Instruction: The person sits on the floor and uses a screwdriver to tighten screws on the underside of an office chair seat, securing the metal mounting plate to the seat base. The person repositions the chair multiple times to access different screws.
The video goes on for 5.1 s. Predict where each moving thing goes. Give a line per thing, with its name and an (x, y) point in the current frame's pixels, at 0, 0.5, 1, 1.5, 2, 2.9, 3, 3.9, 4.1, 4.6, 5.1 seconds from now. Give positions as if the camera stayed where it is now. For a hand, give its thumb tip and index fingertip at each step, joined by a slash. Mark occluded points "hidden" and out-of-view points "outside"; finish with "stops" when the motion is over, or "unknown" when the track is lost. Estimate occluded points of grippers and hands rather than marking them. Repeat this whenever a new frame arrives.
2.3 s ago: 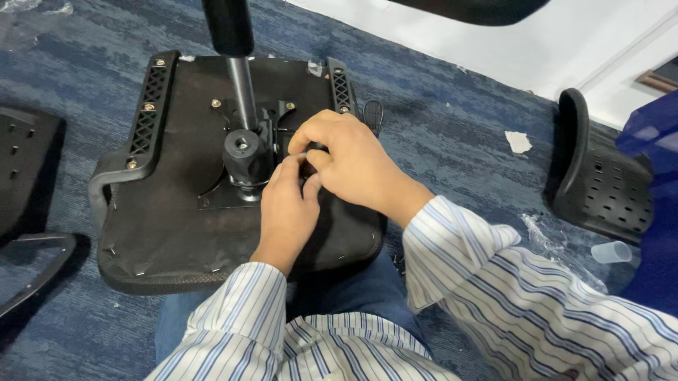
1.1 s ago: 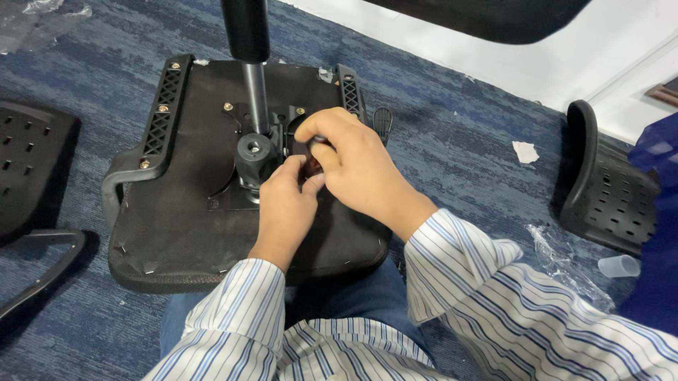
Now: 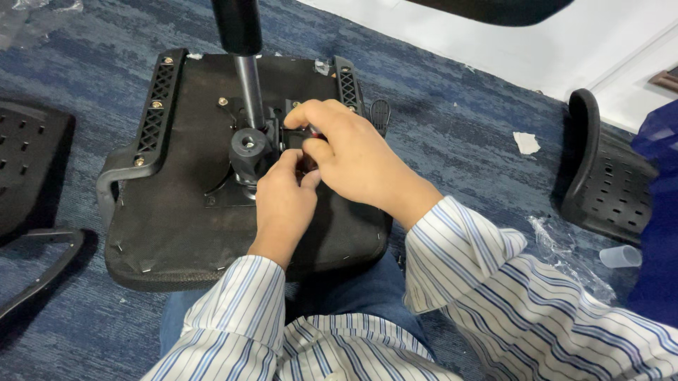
right hand: (306, 144)/(290, 124) (309, 140)/(316, 110) (312, 147)/(318, 128) (320, 136)/(289, 118) (299, 136)/(298, 109) (304, 144)/(300, 108) (308, 144)/(312, 120) (316, 138)/(299, 119) (315, 135)/(307, 113) (313, 135)/(296, 115) (306, 139)/(311, 117)

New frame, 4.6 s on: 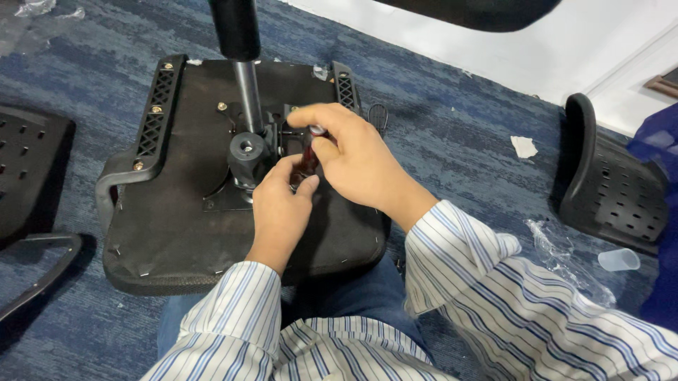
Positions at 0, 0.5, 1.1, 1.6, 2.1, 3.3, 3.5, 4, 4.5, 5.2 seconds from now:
right hand: (314, 142)/(297, 122) (307, 146)/(312, 124) (303, 147)/(291, 124) (308, 147)/(302, 128) (311, 154)/(293, 141) (299, 143)/(297, 129) (300, 147)/(279, 137) (301, 138)/(301, 120) (314, 151)/(282, 132) (302, 150)/(291, 128)

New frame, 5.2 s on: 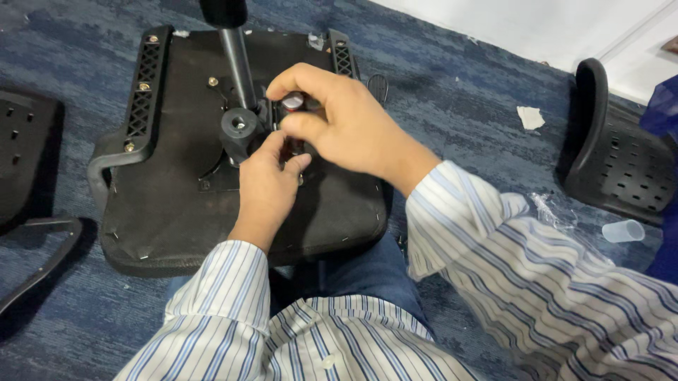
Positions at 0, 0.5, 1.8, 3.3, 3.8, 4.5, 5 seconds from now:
red and black screwdriver: (293, 143) (292, 145) (291, 143) (243, 182) (248, 201) (252, 200) (258, 203)
small metal screw: (300, 180) (300, 180) (300, 180) (307, 188) (304, 184) (312, 191) (318, 196)
left hand: (308, 159)/(297, 139) (312, 157)/(297, 137) (312, 160)/(305, 138) (276, 188)/(250, 176) (275, 209)/(262, 203) (276, 206)/(266, 202) (285, 205)/(274, 204)
right hand: (290, 123)/(276, 100) (291, 122)/(287, 96) (295, 133)/(271, 115) (313, 181)/(307, 178) (301, 185)/(302, 180) (302, 212)/(306, 206) (295, 201)/(298, 203)

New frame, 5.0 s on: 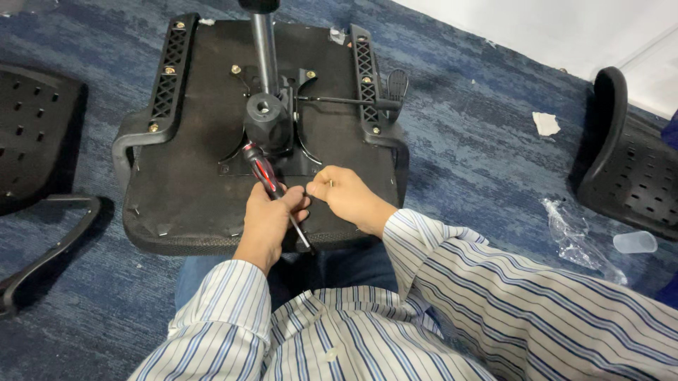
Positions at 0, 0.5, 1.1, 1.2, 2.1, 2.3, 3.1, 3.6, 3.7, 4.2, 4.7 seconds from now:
black office chair: (269, 125) (269, 125) (269, 125) (269, 125) (269, 125) (269, 125) (269, 125) (267, 99) (260, 101) (241, 122) (235, 126)
red and black screwdriver: (272, 186) (268, 186) (267, 183) (272, 183) (368, 201) (368, 202) (358, 184) (357, 177) (356, 173) (380, 167) (384, 190)
small metal screw: (331, 183) (303, 195) (303, 190) (305, 190) (430, 234) (433, 244) hidden hidden hidden hidden hidden
left hand: (299, 190)/(287, 188) (297, 192)/(282, 189) (297, 186)/(281, 185) (300, 187)/(287, 183) (380, 228)/(375, 214) (382, 229)/(375, 215) (350, 210)/(347, 186) (271, 231)/(262, 171) (272, 228)/(259, 169) (261, 219)/(242, 197) (235, 202)/(214, 197)
right hand: (309, 186)/(311, 188) (314, 189)/(308, 183) (304, 197)/(307, 194) (301, 201)/(311, 196) (433, 233)/(433, 236) (443, 242)/(440, 243) (372, 172)/(360, 177) (349, 145)/(346, 162) (348, 138)/(347, 157) (348, 150)/(368, 153) (353, 154)/(366, 171)

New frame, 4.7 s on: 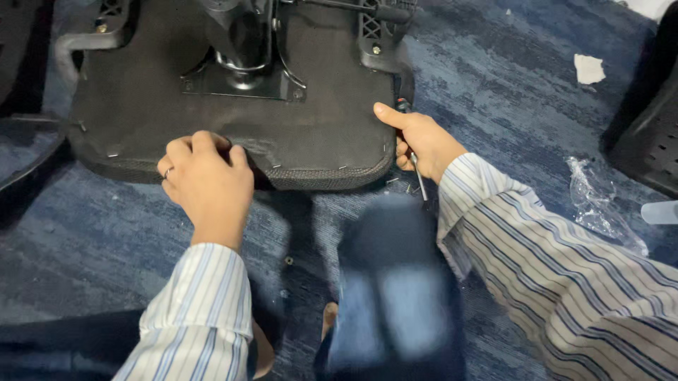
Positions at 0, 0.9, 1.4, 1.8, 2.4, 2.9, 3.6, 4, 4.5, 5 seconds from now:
black office chair: (244, 58) (290, 42) (254, 21) (228, 28) (234, 20) (225, 46) (213, 53) (221, 39) (226, 80) (206, 252)
red and black screwdriver: (411, 151) (530, 148) (576, 145) (431, 128) (414, 135) (392, 153) (360, 187) (355, 175) (358, 166) (361, 207)
left hand: (240, 150)/(217, 143) (270, 78)/(284, 76) (249, 118)/(249, 118) (222, 136)/(221, 151) (207, 98)/(200, 108) (195, 137)/(191, 148) (126, 134)/(113, 151) (112, 95)/(100, 104) (315, 262)/(305, 165) outside/(664, 312)
right hand: (379, 105)/(392, 128) (486, 113)/(492, 110) (534, 110)/(544, 105) (403, 86)/(410, 88) (395, 89)/(403, 93) (362, 115)/(379, 117) (328, 158)/(356, 153) (321, 141)/(348, 140) (326, 130)/(342, 137) (349, 185)/(364, 192)

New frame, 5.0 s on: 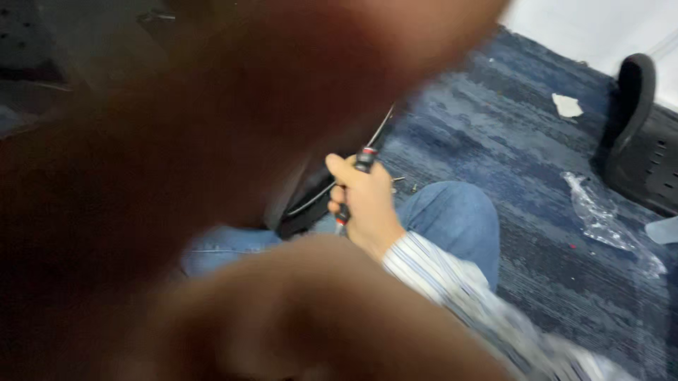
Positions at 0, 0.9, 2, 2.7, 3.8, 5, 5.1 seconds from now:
black office chair: (169, 26) (169, 26) (169, 26) (229, 43) (279, 39) (229, 31) (215, 26)
red and black screwdriver: (353, 190) hidden (352, 101) hidden (391, 113) (346, 147) (324, 149)
left hand: outside/(639, 237) outside (260, 199)/(189, 137) (250, 198)/(200, 145) (186, 144)/(166, 83) (124, 116)/(86, 104) (98, 112)/(79, 119)
right hand: (342, 167)/(356, 177) outside (347, 118)/(332, 59) (376, 123)/(358, 68) (376, 140)/(381, 106) (320, 165)/(338, 134) (295, 169)/(314, 136)

